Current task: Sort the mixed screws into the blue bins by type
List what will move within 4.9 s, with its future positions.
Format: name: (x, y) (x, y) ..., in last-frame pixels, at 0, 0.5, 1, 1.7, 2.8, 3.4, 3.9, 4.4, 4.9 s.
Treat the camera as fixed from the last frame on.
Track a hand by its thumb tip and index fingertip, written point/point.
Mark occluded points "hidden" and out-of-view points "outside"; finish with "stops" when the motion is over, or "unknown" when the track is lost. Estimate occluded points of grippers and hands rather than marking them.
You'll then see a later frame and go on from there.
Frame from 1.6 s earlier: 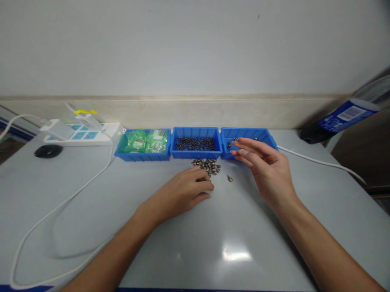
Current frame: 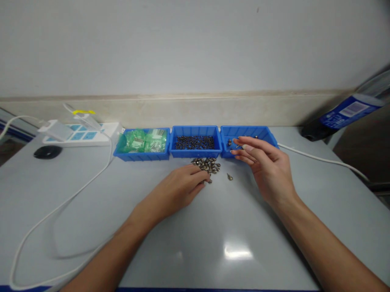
small metal screw: (205, 178) (209, 174) (212, 171) (216, 171) hidden hidden hidden hidden hidden
small metal screw: hidden hidden hidden hidden (202, 176) (213, 176) (237, 144) hidden hidden
left hand: (204, 184)/(209, 186) (206, 178)/(212, 176) (212, 172)/(199, 160) (214, 173)/(206, 167) (199, 176)/(202, 178) (211, 176)/(212, 177) (196, 176)/(201, 174) (187, 174)/(198, 174) (197, 171)/(200, 168)
right hand: (243, 146)/(241, 140) (218, 168)/(217, 167) (213, 178)/(213, 169) (220, 172)/(217, 167) (227, 158)/(225, 154) (213, 184)/(212, 174) (241, 146)/(241, 136) (239, 148)/(240, 133) (228, 158)/(225, 154)

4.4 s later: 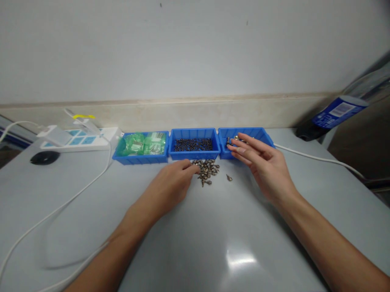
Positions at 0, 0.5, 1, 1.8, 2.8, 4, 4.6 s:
small metal screw: hidden (200, 172) (213, 173) hidden hidden hidden hidden
small metal screw: hidden hidden hidden hidden (202, 184) (214, 177) hidden
left hand: (187, 175)/(198, 176) (197, 172)/(199, 168) (207, 172)/(202, 166) (201, 174)/(207, 167) (201, 185)/(205, 187) (215, 181)/(206, 173) (206, 185)/(210, 189)
right hand: (237, 147)/(238, 134) (227, 157)/(224, 154) (217, 175)/(213, 171) (224, 184)/(221, 180) (237, 150)/(239, 145) (216, 180)/(212, 175) (242, 148)/(241, 139)

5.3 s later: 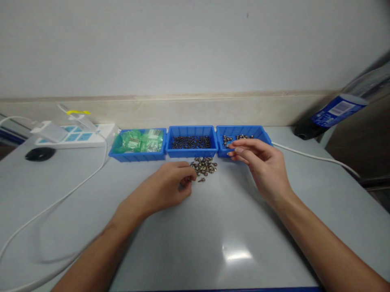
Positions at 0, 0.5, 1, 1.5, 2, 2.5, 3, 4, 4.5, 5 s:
small metal screw: (202, 180) (205, 179) (231, 145) hidden hidden hidden hidden hidden hidden hidden
small metal screw: hidden hidden hidden (209, 174) (209, 172) (211, 171) (232, 145) hidden hidden hidden
small metal screw: hidden hidden hidden hidden hidden hidden hidden (206, 170) (220, 154) hidden
left hand: (187, 184)/(194, 186) (200, 180)/(203, 168) (203, 184)/(205, 186) (204, 176)/(212, 176) (211, 175)/(207, 172) (208, 169)/(207, 173) (192, 175)/(196, 176) (206, 169)/(200, 166) (198, 172)/(204, 167) (189, 172)/(194, 174)
right hand: (234, 148)/(234, 144) (210, 183)/(204, 178) (234, 149)/(235, 142) (228, 153)/(227, 146) (211, 177)/(209, 172) (213, 177)/(212, 172) (236, 146)/(238, 136) (211, 177)/(208, 167) (223, 157)/(223, 151) (231, 150)/(231, 143)

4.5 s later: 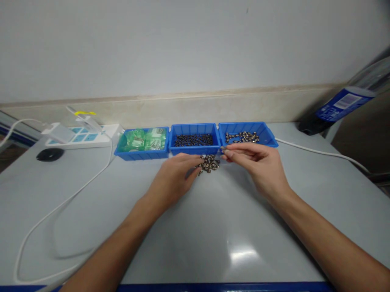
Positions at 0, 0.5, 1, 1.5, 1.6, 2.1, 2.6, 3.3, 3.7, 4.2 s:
small metal screw: hidden hidden (204, 162) (209, 168) (211, 170) (236, 141) hidden hidden hidden hidden
small metal screw: hidden hidden hidden hidden hidden (198, 170) (199, 170) (201, 166) (209, 168) (213, 173)
left hand: (201, 169)/(207, 164) (192, 169)/(198, 171) (203, 164)/(207, 160) (209, 171)/(207, 154) (211, 172)/(207, 157) (193, 171)/(202, 168) (193, 172)/(197, 172) (200, 168)/(204, 166) (208, 168)/(202, 167) (213, 172)/(211, 174)
right hand: (226, 153)/(226, 147) (233, 146)/(233, 139) (219, 162)/(217, 158) (214, 174)/(210, 169) (215, 174)/(210, 169) (238, 143)/(239, 135) (237, 145)/(237, 135) (228, 151)/(227, 146) (213, 172)/(210, 162) (215, 176)/(213, 172)

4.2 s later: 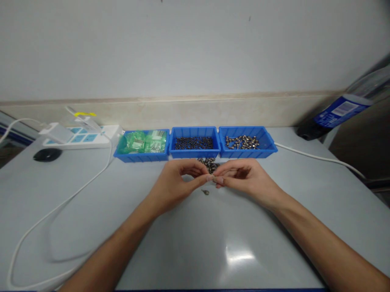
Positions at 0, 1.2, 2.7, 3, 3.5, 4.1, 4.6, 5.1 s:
small metal screw: (205, 192) (202, 174) hidden hidden hidden hidden hidden hidden
small metal screw: hidden hidden (197, 178) (203, 174) (209, 170) (228, 148) hidden hidden
small metal screw: hidden hidden hidden hidden hidden hidden (200, 170) (209, 173)
left hand: (213, 176)/(211, 179) (200, 174)/(206, 173) (195, 181)/(200, 184) (198, 177)/(206, 178) (204, 177)/(206, 165) (199, 175)/(212, 168) (198, 171)/(206, 164) (209, 175)/(205, 159)
right hand: (215, 181)/(213, 177) (229, 156)/(227, 148) (231, 153)/(230, 146) (228, 155)/(226, 151) (215, 173)/(211, 166) (231, 153)/(230, 146) (233, 151)/(232, 143) (213, 178)/(209, 170)

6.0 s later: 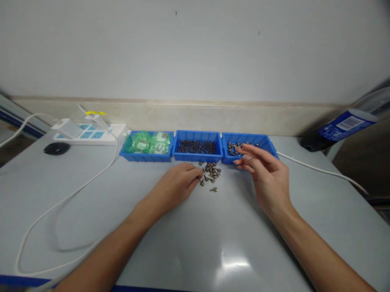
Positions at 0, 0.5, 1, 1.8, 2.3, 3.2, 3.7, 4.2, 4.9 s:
small metal screw: (202, 178) (202, 173) (212, 175) (216, 178) (233, 168) (234, 164) hidden hidden hidden
left hand: (198, 179)/(202, 181) (198, 175)/(203, 173) (211, 175)/(203, 171) (216, 181)/(211, 178) (205, 177)/(209, 178) (206, 182)/(207, 183) (203, 183)/(201, 188) (198, 182)/(198, 186) (206, 180)/(212, 181)
right hand: (243, 155)/(243, 146) (237, 158)/(234, 155) (217, 177)/(212, 169) (220, 178)/(217, 177) (233, 164)/(228, 168) (235, 161)/(229, 162) (241, 156)/(238, 146) (237, 158)/(233, 153) (227, 167)/(222, 164)

